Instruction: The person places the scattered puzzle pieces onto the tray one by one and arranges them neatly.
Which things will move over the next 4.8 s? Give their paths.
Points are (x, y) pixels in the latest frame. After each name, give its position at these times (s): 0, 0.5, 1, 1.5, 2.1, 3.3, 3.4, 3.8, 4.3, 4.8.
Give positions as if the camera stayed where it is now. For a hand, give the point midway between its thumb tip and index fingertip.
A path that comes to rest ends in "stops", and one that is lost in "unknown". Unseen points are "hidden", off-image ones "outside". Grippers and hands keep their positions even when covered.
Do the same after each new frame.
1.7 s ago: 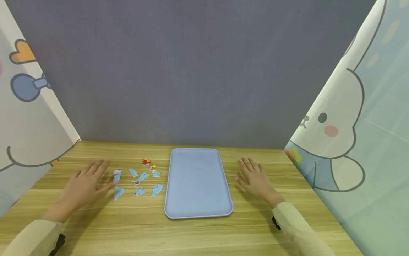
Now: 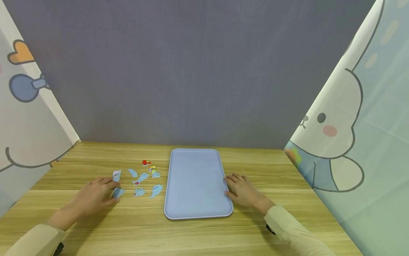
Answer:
triangular light blue puzzle piece: (118, 193) (119, 193) (118, 193) (118, 192) (127, 187) (158, 172) (159, 171) (165, 167) (172, 162) (175, 160)
left hand: (114, 197) (114, 198) (114, 199) (114, 199) (123, 193) (156, 178) (158, 177) (164, 171) (170, 166) (174, 162)

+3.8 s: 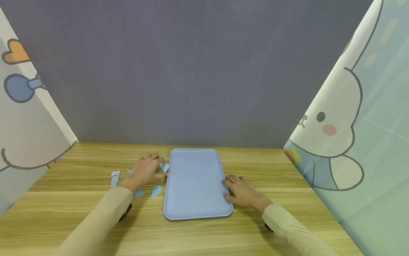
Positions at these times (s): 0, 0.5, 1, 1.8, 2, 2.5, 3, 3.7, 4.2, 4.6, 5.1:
triangular light blue puzzle piece: (164, 167) (171, 162) (175, 160) (180, 158) stops
left hand: (163, 172) (169, 166) (173, 163) (178, 160) (178, 160) (179, 159) (179, 158) (173, 162) (165, 166) (161, 172) (156, 177)

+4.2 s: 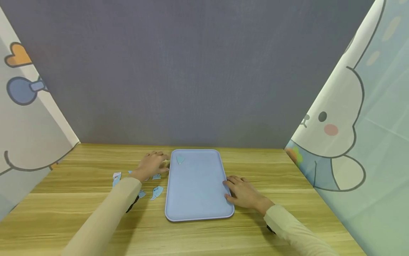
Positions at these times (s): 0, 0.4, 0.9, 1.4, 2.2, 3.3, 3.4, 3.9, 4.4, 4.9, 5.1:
blue and yellow puzzle piece: (157, 176) (157, 176) (157, 176) (157, 176) (156, 174) (156, 173) (157, 172) (162, 170) (172, 169) (180, 168) (183, 166)
left hand: (166, 167) (162, 172) (157, 178) (154, 178) (152, 176) (154, 178) (154, 177) (159, 174) (168, 173) (178, 171) (181, 170)

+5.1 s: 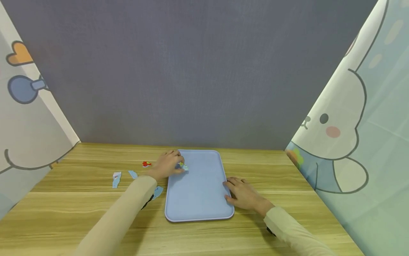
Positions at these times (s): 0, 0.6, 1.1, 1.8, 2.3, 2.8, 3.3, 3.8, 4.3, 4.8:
blue and yellow puzzle piece: (183, 166) (190, 162) stops
left hand: (181, 170) (189, 166) (192, 164) (191, 165) (193, 165) (193, 164) (191, 164) (183, 165) (172, 166) (161, 165)

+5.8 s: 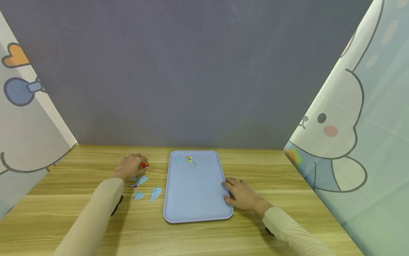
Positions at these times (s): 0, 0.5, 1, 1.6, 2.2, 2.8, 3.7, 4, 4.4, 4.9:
red patterned puzzle piece: (144, 166) (145, 166) (145, 165) (145, 165) (152, 161) (164, 161) (189, 162) (197, 162) (204, 162) (206, 160)
left hand: (142, 170) (142, 169) (142, 169) (142, 170) (151, 165) (164, 164) (189, 166) (197, 166) (204, 164) (208, 162)

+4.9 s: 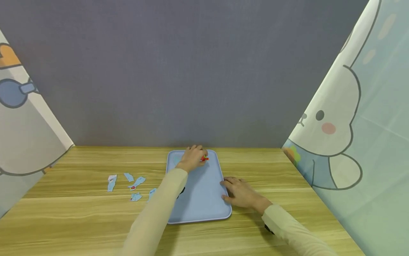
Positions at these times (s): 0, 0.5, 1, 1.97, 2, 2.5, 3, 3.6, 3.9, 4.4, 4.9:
left hand: (205, 162) (207, 162) (207, 163) (206, 163) (206, 164) (206, 165) (201, 171) (187, 180) (181, 185) (168, 188) (157, 196)

